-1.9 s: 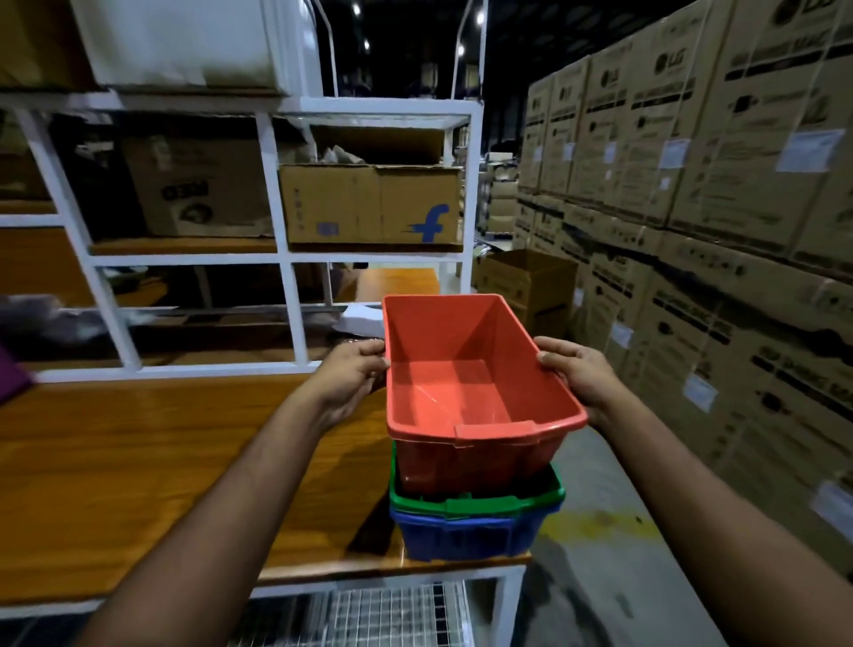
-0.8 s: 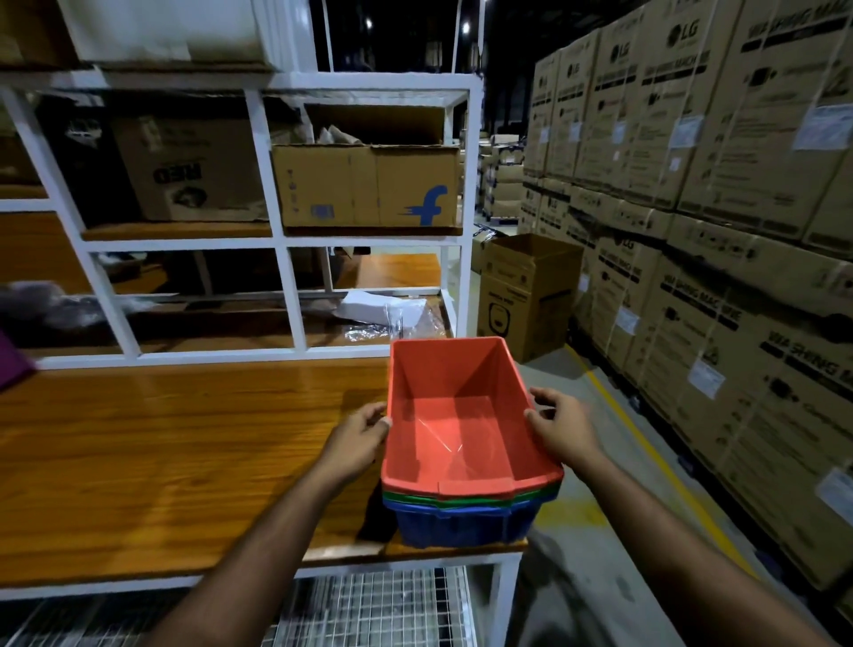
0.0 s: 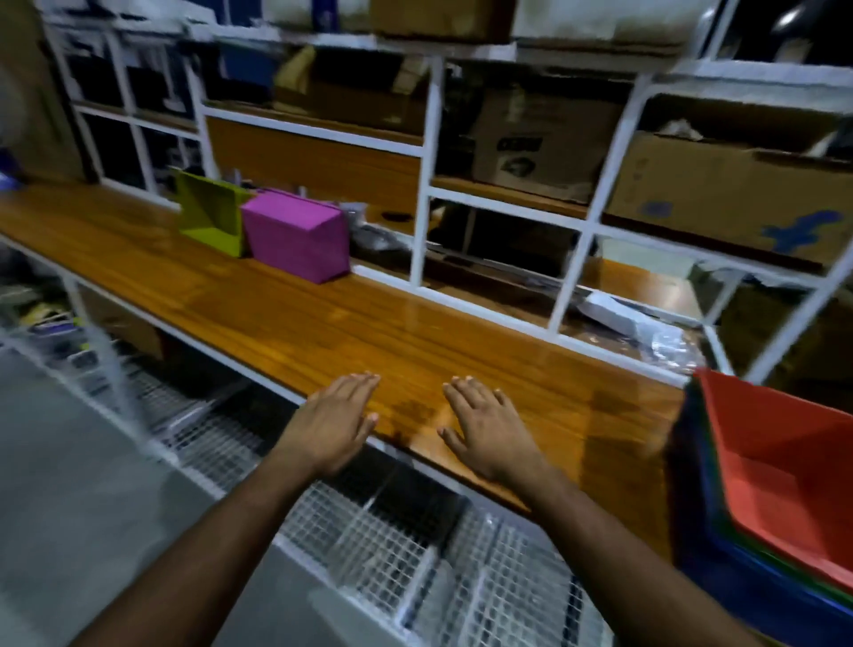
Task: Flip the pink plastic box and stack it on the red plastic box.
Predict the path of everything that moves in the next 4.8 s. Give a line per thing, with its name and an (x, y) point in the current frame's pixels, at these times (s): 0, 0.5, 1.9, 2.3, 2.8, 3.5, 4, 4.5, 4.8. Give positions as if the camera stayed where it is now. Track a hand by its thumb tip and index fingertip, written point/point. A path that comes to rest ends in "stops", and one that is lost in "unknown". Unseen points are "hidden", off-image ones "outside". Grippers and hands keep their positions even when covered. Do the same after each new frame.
pink plastic box: (296, 235) (296, 235) (296, 235) (299, 230) (290, 230) (285, 261) (282, 265) (276, 283) (251, 280)
left hand: (379, 408)/(378, 366) (159, 344)/(155, 311) (212, 228)/(227, 213) (248, 224)/(261, 204) (226, 237)/(241, 218) (222, 226)/(222, 226) (206, 251)/(207, 249) (198, 222)/(200, 226) (189, 231)/(192, 230)
right hand: (441, 423)/(447, 377) (230, 335)/(247, 304) (216, 241)/(242, 235) (226, 232)/(245, 222) (258, 206)/(274, 189) (241, 253)/(247, 247) (254, 249)/(281, 255) (258, 260)/(271, 248) (250, 255)/(252, 254)

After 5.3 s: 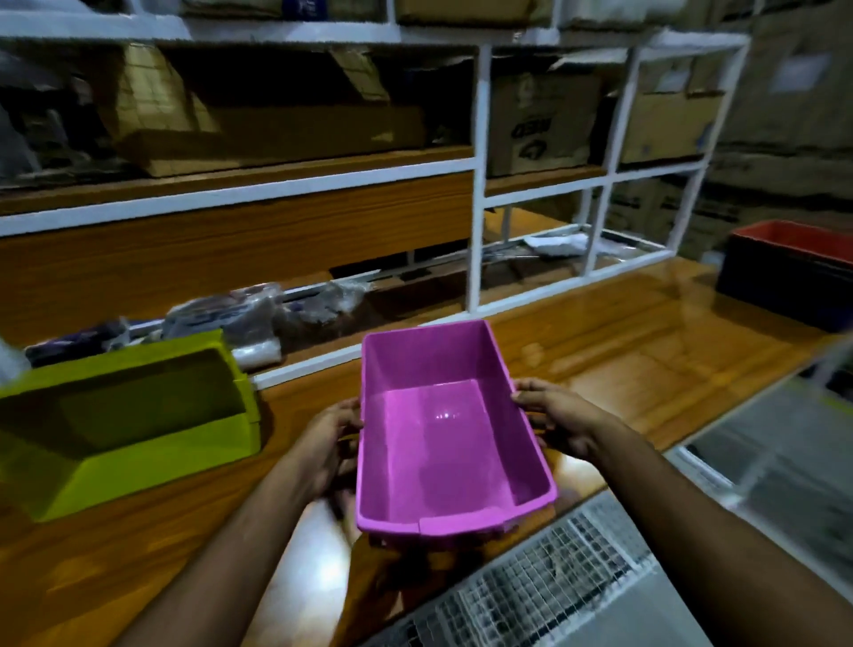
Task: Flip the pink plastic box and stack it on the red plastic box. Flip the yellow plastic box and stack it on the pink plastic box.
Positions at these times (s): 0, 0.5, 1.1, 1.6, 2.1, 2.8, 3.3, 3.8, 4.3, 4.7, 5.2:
pink plastic box: (446, 434) (715, 447) outside outside outside (788, 234) (747, 253) (730, 280) (726, 283) (712, 266) (712, 266)
left hand: (366, 426)/(379, 399) (648, 408)/(664, 386) outside outside outside outside (838, 215)/(834, 206) (817, 247)/(806, 243) (825, 242)/(811, 238) (839, 256)/(811, 247) (794, 347)/(760, 327)
right hand: (512, 401)/(502, 394) outside/(847, 429) outside outside outside outside outside outside outside outside/(834, 228) (803, 304)/(761, 284)

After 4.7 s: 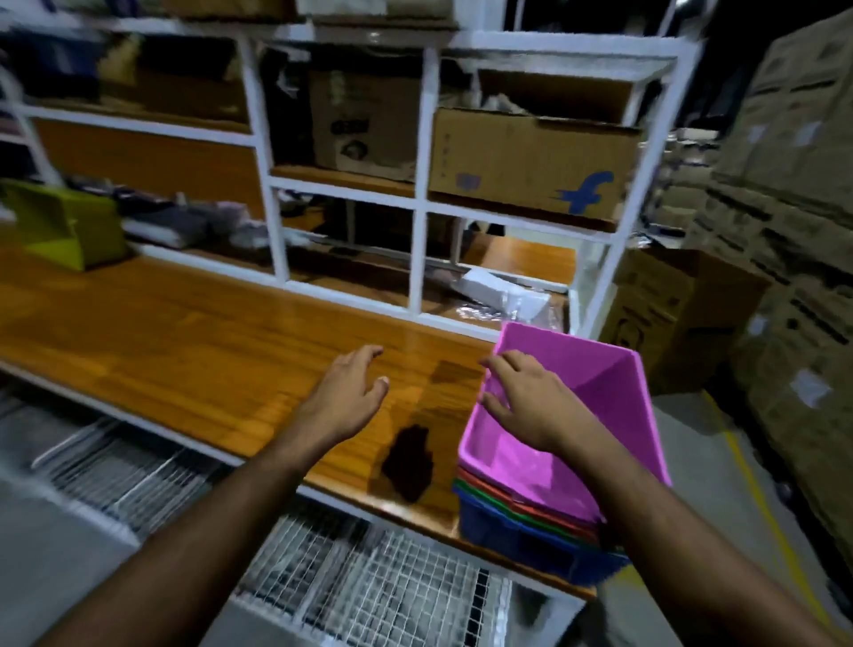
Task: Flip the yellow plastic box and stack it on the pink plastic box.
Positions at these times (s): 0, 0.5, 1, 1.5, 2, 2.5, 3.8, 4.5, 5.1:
yellow plastic box: (67, 224) (67, 224) (67, 224) (67, 224) (67, 224) (64, 221) (48, 259) (37, 276) outside
left hand: (388, 374)/(381, 344) (128, 363)/(123, 324) outside outside outside outside outside outside (4, 263)/(16, 261)
right hand: (480, 393)/(481, 357) (207, 353)/(220, 314) (34, 319)/(53, 287) (5, 270)/(20, 250) (18, 245)/(42, 232) (50, 219)/(78, 207) (42, 238)/(36, 253) (13, 245)/(21, 242) outside

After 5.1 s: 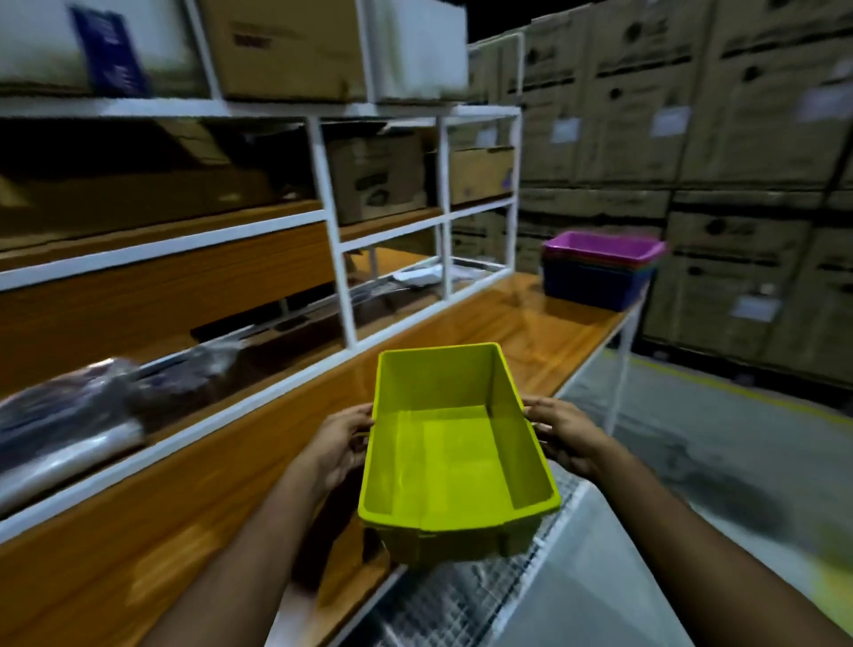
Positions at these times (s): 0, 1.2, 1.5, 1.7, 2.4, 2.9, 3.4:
yellow plastic box: (450, 447) (768, 267) (761, 226) (723, 215) (612, 221) (589, 249) (583, 262)
left hand: (376, 426)/(389, 407) (707, 249)/(723, 244) (705, 208)/(714, 203) (676, 195)/(678, 193) (599, 202)/(605, 197) (599, 234)/(597, 227) (600, 246)/(588, 246)
right hand: (524, 414)/(506, 405) (842, 260)/(828, 255) (818, 207)/(804, 210) (780, 189)/(766, 192) (648, 190)/(639, 189) (631, 218)/(622, 219) (635, 229)/(626, 229)

